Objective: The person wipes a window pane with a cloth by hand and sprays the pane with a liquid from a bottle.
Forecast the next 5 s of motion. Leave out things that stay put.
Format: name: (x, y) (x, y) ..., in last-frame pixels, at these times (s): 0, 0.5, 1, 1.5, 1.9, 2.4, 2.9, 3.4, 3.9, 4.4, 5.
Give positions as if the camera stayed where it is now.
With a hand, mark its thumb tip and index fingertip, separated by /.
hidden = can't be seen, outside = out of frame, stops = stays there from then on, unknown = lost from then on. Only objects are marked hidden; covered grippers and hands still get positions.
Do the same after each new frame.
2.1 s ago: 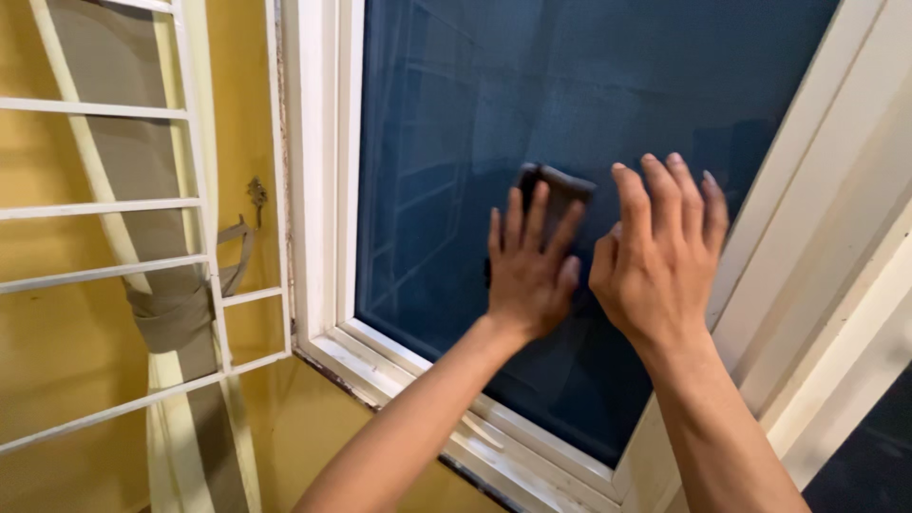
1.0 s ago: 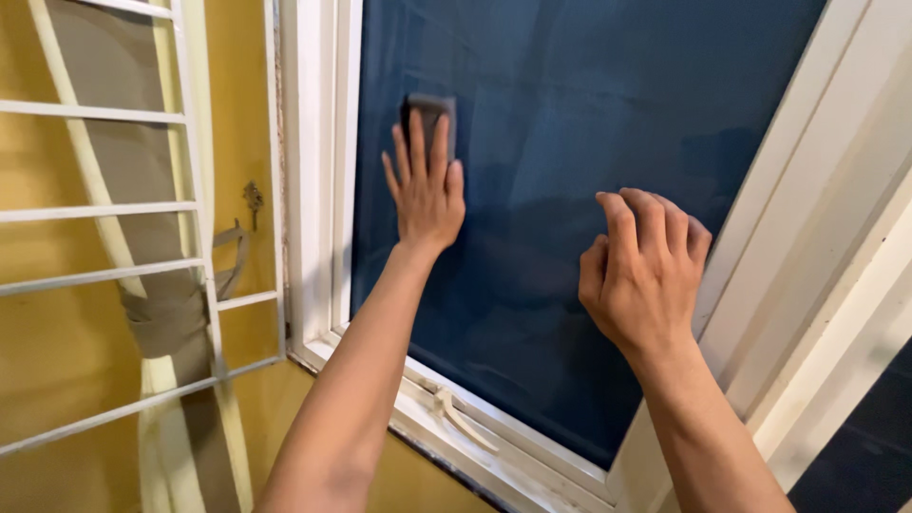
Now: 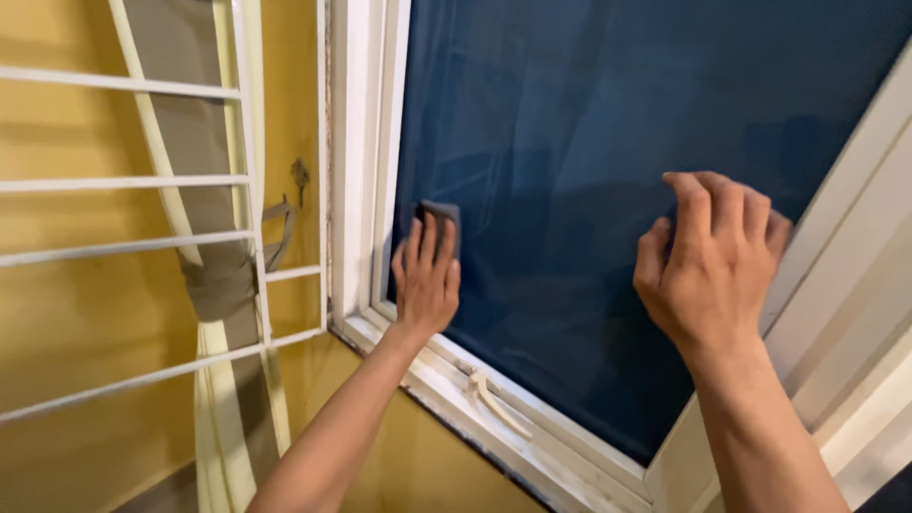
gray and yellow cleaning cloth: (437, 231) (473, 190) (453, 250) (425, 224) (441, 269) (417, 281) (479, 308) (434, 302) (426, 288) (481, 320) (446, 254)
left hand: (454, 265)/(447, 223) (475, 225)/(486, 187) (475, 267)/(457, 228) (441, 229)/(415, 197) (461, 273)/(431, 244) (432, 275)/(395, 262) (502, 302)/(455, 289) (455, 287)/(412, 283) (454, 275)/(404, 271) (507, 311)/(455, 300) (474, 257)/(426, 238)
right hand: (670, 223)/(678, 184) (652, 219)/(658, 185) (652, 229)/(658, 192) (649, 230)/(651, 191) (654, 224)/(656, 191) (663, 233)/(659, 202) (653, 229)/(654, 199) (659, 231)/(657, 208) (659, 231)/(655, 208) (644, 231)/(644, 203) (637, 228)/(640, 201)

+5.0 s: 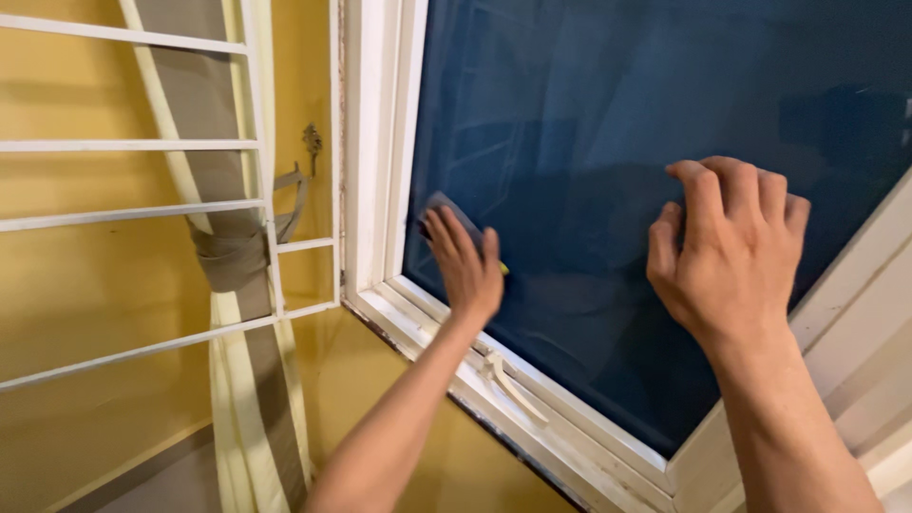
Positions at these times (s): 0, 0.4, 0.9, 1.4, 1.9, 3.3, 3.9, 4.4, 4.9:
gray and yellow cleaning cloth: (459, 228) (433, 253) (434, 193) (435, 194) (427, 254) (429, 223) (448, 190) (498, 272) (448, 256)
left hand: (488, 232)/(437, 210) (454, 228)/(409, 239) (467, 189)/(416, 170) (477, 195)/(425, 170) (443, 228)/(403, 240) (465, 208)/(412, 199) (489, 193)/(434, 173) (548, 264)/(480, 248) (484, 240)/(428, 235)
right hand: (676, 208)/(682, 177) (666, 208)/(669, 177) (668, 204)/(673, 176) (668, 211)/(671, 173) (667, 206)/(674, 175) (667, 213)/(672, 184) (658, 217)/(664, 182) (666, 213)/(671, 184) (665, 214)/(675, 183)

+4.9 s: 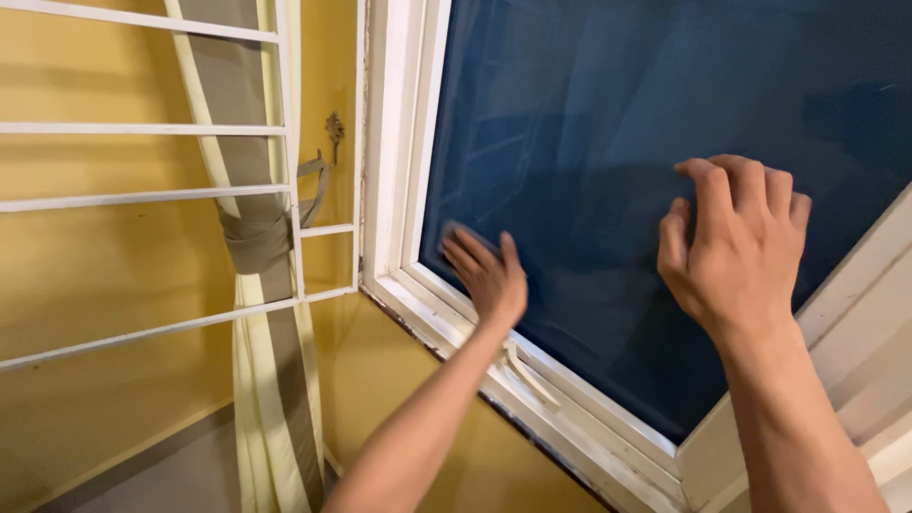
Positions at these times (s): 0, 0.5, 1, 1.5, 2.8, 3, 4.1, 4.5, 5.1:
gray and yellow cleaning cloth: (472, 249) (521, 207) (510, 284) (557, 265) (490, 256) (546, 284) (497, 246) (635, 327) (551, 183)
left hand: (507, 234)/(453, 229) (570, 229)/(523, 187) (554, 278)/(494, 261) (565, 292)/(556, 232) (497, 313)/(517, 258) (543, 346)/(575, 297) (510, 307)/(517, 242) (614, 392)/(661, 344) (579, 245)/(557, 165)
right hand: (684, 205)/(693, 175) (686, 238)/(683, 207) (796, 433)/(827, 393) (794, 432)/(803, 386) (774, 414)/(791, 397) (773, 412)/(792, 399) (773, 409)/(789, 388) (777, 412)/(795, 398) (780, 412)/(800, 389)

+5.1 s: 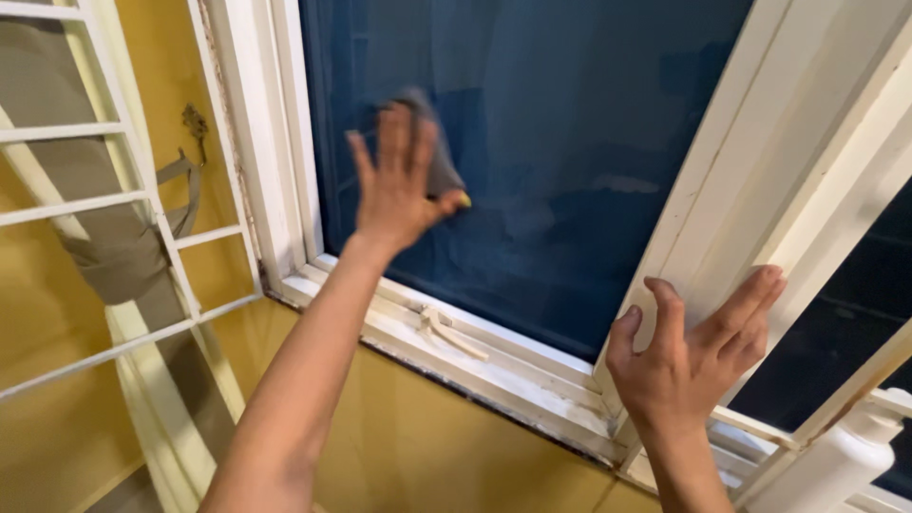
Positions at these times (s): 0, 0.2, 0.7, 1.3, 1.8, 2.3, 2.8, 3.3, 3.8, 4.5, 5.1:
gray and yellow cleaning cloth: (420, 143) (369, 179) (459, 157) (438, 164) (499, 210) (502, 226) (375, 185) (378, 244) (390, 256) (531, 265) (456, 106)
left hand: (462, 201)/(422, 123) (412, 191)/(351, 159) (507, 204)/(458, 133) (491, 209)/(443, 144) (524, 268)/(517, 195) (514, 288)/(527, 227) (413, 190)/(354, 164) (414, 243)/(358, 226) (426, 253)/(370, 234) (593, 300)/(530, 240) (525, 149)/(461, 81)

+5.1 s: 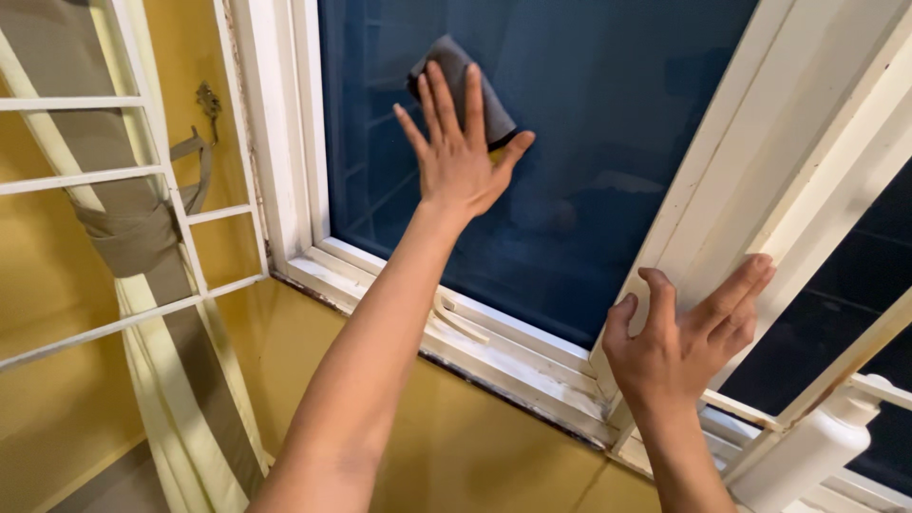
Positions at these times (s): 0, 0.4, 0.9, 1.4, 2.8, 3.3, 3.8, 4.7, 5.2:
gray and yellow cleaning cloth: (462, 94) (475, 221) (531, 135) (379, 130) (460, 3) (353, 157) (410, 18) (360, 164) outside
left hand: (528, 139)/(467, 69) (501, 258)/(489, 204) (543, 165)/(554, 108) (397, 132)/(360, 97) (474, 29)/outside (376, 172)/(341, 131) (442, 44)/outside (386, 181)/(358, 131) outside
right hand: (640, 300)/(650, 283) (640, 302)/(652, 279) (639, 303)/(651, 278) (638, 306)/(651, 281) (639, 306)/(655, 280) (533, 229)/(542, 189) (504, 157)/(506, 97) (501, 156)/(506, 97) (495, 159)/(500, 101)

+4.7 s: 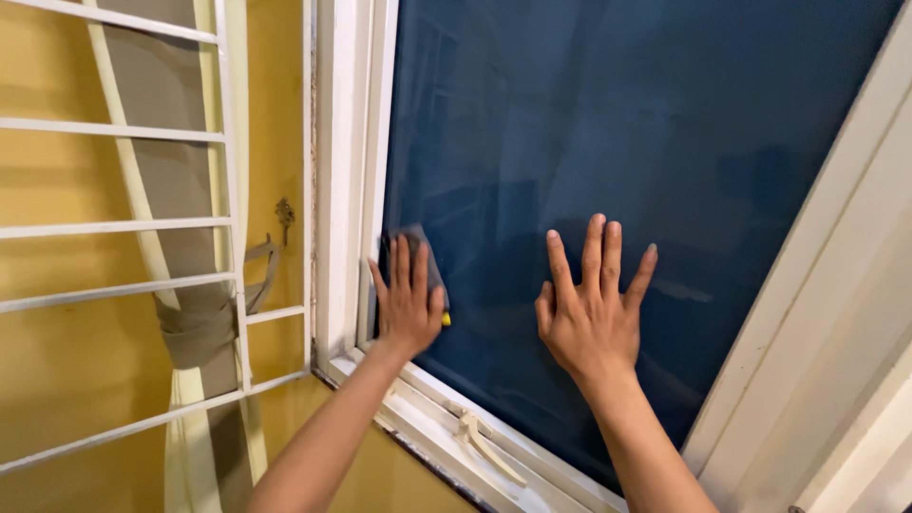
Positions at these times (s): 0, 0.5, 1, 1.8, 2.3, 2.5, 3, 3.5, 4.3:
gray and yellow cleaning cloth: (418, 272) (415, 118) (409, 231) (446, 343) (422, 322) (421, 337) (406, 325) (483, 377) (587, 449)
left hand: (439, 289)/(420, 244) (437, 134)/(415, 83) (430, 248)/(412, 203) (463, 380)/(466, 331) (443, 330)/(405, 281) (430, 354)/(400, 309) (406, 344)/(389, 310) (475, 401)/(475, 364) (571, 458)/(591, 406)
right hand: (549, 283)/(556, 232) (543, 284)/(551, 233) (548, 285)/(556, 232) (560, 303)/(560, 255) (493, 414)/(489, 383) (437, 407)/(426, 366) (421, 387)/(419, 352) (488, 437)/(512, 394) (576, 483)/(609, 440)

